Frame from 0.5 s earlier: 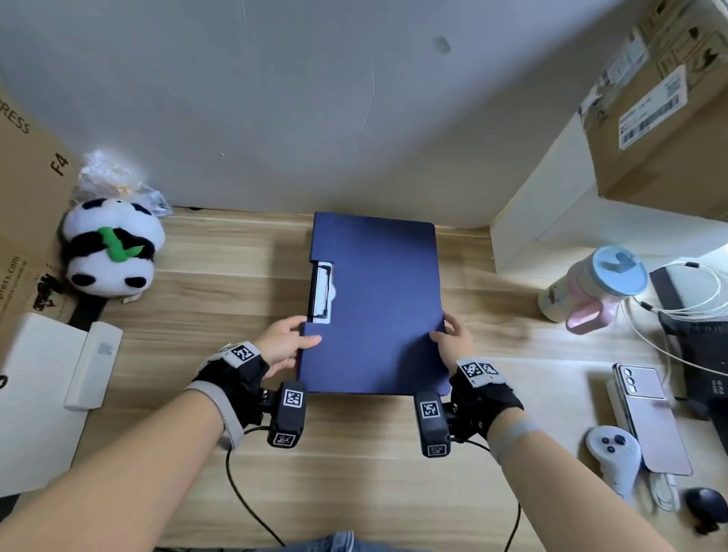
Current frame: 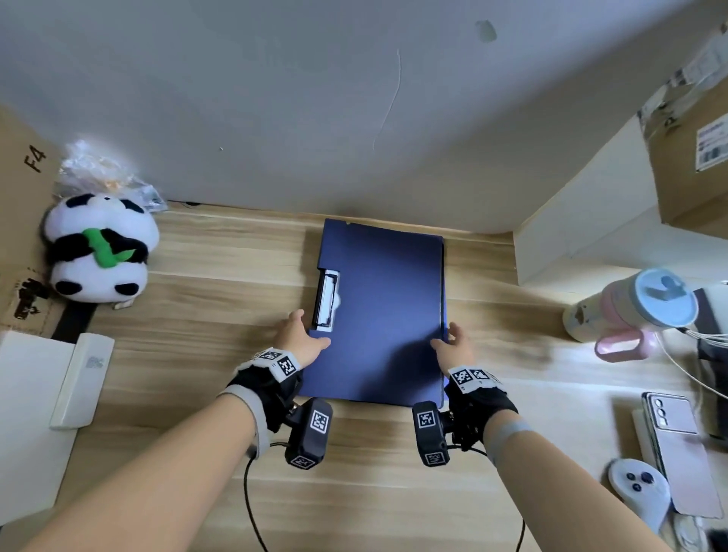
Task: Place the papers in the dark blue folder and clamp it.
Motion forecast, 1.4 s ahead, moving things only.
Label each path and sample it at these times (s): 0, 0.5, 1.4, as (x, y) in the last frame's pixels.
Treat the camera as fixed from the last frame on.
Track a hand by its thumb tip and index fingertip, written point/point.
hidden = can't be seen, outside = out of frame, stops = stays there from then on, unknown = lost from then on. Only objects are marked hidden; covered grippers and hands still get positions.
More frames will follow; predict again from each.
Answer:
dark blue folder with clip: (381, 312) (352, 303) (352, 302)
left hand: (327, 341)/(303, 315) (289, 342)/(283, 313) (299, 291)/(288, 277)
right hand: (431, 341)/(447, 325) (400, 327)/(413, 313) (409, 297)/(418, 285)

